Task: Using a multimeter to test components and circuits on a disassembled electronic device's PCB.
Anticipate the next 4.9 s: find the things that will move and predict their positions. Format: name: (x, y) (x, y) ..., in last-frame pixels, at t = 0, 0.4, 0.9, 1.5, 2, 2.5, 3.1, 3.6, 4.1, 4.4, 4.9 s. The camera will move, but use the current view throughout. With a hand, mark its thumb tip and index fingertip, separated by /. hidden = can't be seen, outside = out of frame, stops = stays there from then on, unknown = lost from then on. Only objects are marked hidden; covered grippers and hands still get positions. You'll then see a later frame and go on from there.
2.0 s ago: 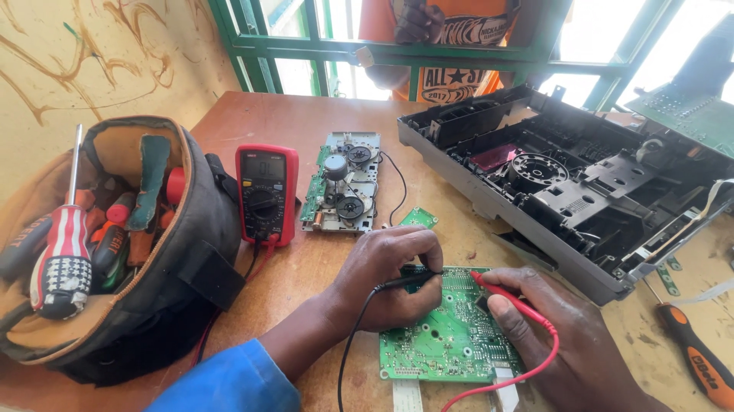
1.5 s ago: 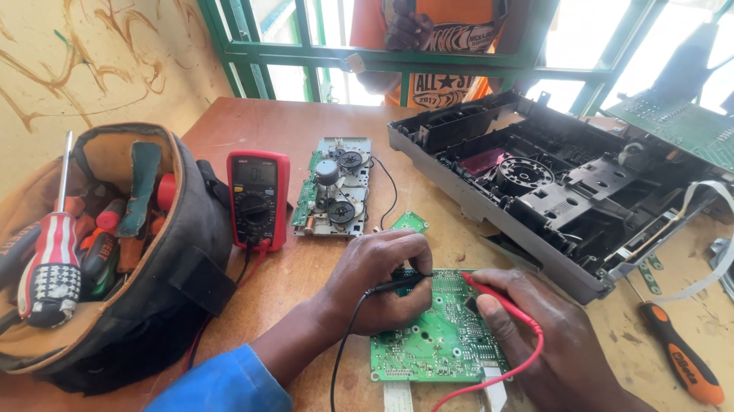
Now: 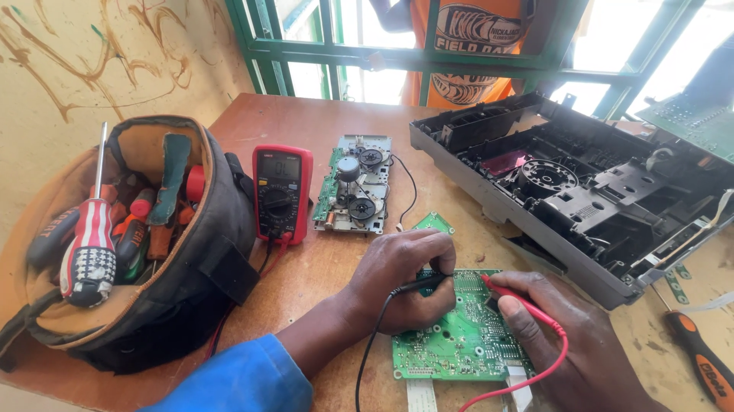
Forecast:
red multimeter probe: (521, 301) (520, 302) (523, 300) (521, 303) (528, 299) (524, 300) (526, 300) (527, 319) (524, 319) (520, 330) (499, 330)
right hand: (505, 302)/(485, 282) (506, 302)/(485, 284) (512, 298)/(490, 281) (507, 298)/(482, 283) (515, 292)/(489, 280) (511, 296)/(484, 282) (510, 296)/(486, 282) (494, 311)/(492, 296) (492, 313)/(488, 295) (481, 334)/(471, 309) (460, 395)/(463, 314)

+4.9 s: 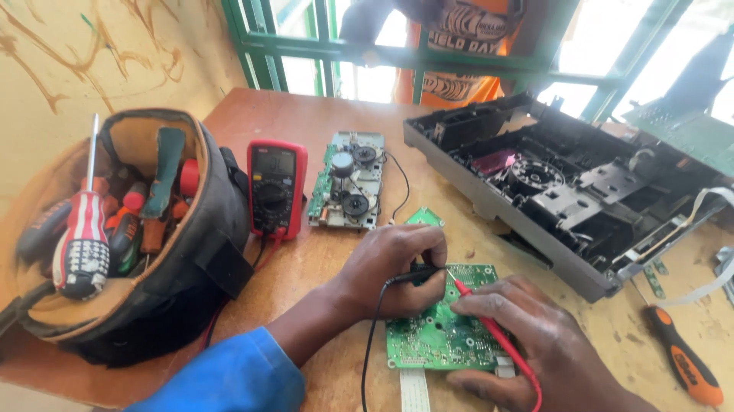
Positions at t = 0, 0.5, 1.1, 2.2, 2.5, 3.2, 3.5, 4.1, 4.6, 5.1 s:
black multimeter probe: (415, 275) (409, 260) (409, 262) (419, 248) (414, 246) (415, 243) (418, 246) (413, 249) stops
red multimeter probe: (487, 320) (501, 308) (513, 303) (528, 286) (524, 286) (529, 279) (511, 273) (506, 273) stops
green circuit board with ribbon cables: (447, 317) (445, 298) stops
left hand: (436, 276)/(433, 269) (431, 258)/(425, 252) (431, 260)/(426, 257) (450, 266)/(445, 258) (444, 260)/(442, 252) (442, 253)/(439, 245) (442, 253)/(439, 248) (435, 253)/(433, 249) stops
right hand: (449, 383)/(454, 305) (461, 351)/(465, 294) (489, 299)/(473, 277) (506, 285)/(487, 269) (500, 282)/(480, 267) (502, 276)/(490, 263) (493, 274)/(476, 254) (484, 272)/(469, 254) stops

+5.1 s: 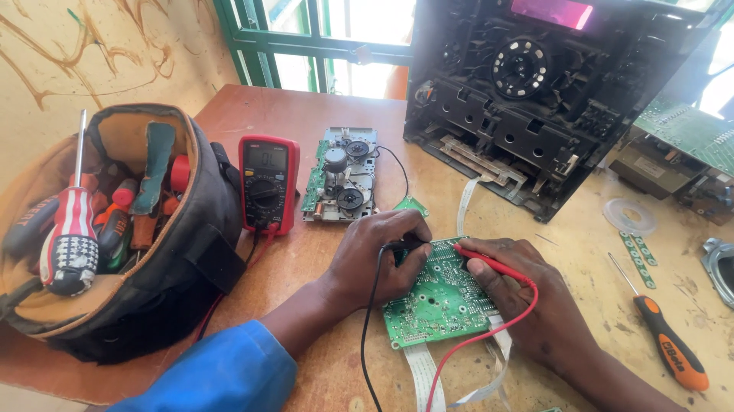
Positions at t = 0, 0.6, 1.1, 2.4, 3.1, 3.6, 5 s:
red multimeter probe: (494, 264) (527, 271) (514, 283) stops
left hand: (425, 248)/(422, 246) (436, 264)/(435, 267) (436, 263)/(430, 267) stops
right hand: (475, 264)/(458, 249) (497, 268)/(483, 274) (475, 285)/(469, 279) stops

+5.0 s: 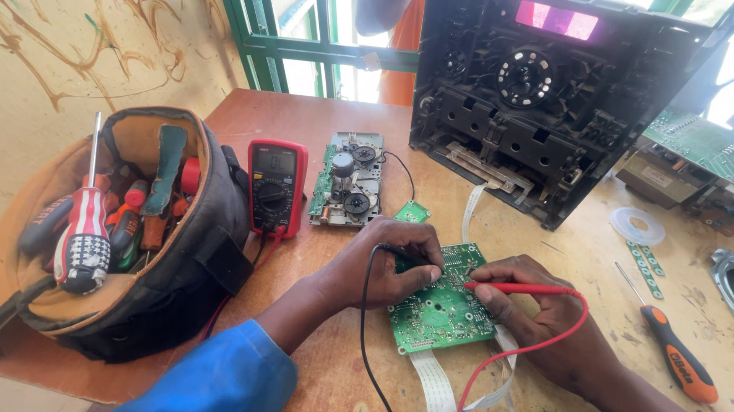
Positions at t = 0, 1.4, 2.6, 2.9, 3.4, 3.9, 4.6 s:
black multimeter probe: (411, 255) (411, 257) (428, 270) stops
red multimeter probe: (520, 288) (538, 283) (554, 297) (552, 300) (550, 306) stops
left hand: (441, 272)/(435, 272) (442, 271)/(437, 275) (461, 290)/(464, 284) stops
right hand: (481, 291)/(472, 285) (498, 278)/(490, 272) (515, 295)/(501, 299) (515, 297)/(500, 302) (512, 297)/(499, 304) stops

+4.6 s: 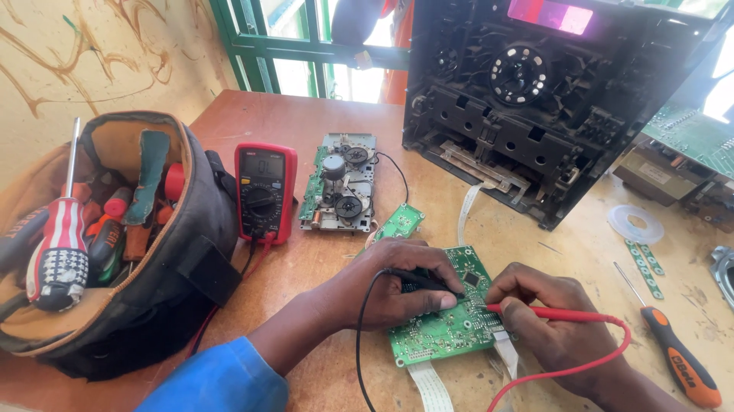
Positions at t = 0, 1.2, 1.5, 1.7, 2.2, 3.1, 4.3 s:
left hand: (457, 302)/(460, 296) (460, 300)/(463, 296) (462, 303)/(464, 297) (462, 302)/(463, 297) (462, 303)/(464, 298) (462, 303)/(464, 298) (465, 313)/(471, 307)

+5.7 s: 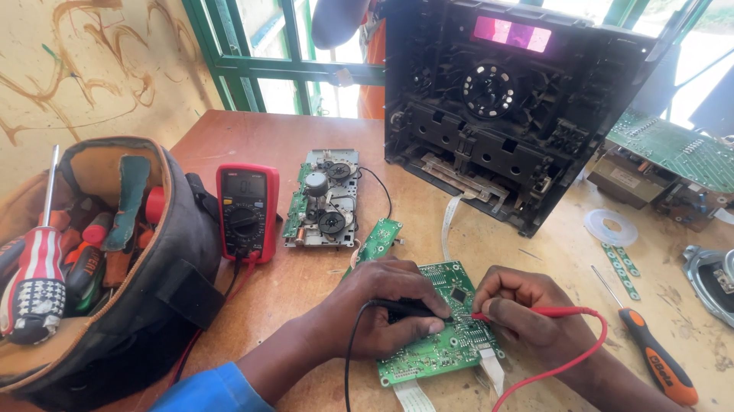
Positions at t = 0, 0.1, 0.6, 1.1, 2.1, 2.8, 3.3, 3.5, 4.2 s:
black multimeter probe: (408, 309) (409, 309) (396, 273) (380, 268) (378, 269) stops
red multimeter probe: (534, 312) (534, 312) (519, 295) (501, 288) (476, 300) stops
left hand: (442, 324)/(448, 318) (444, 324)/(447, 317) (430, 276)/(427, 270) (404, 271)/(406, 272) (399, 274)/(404, 274) stops
right hand: (487, 307)/(479, 317) (487, 308)/(480, 316) (480, 294)/(469, 282) (473, 292)/(464, 276) (462, 305)/(439, 282) (461, 308)/(436, 283) stops

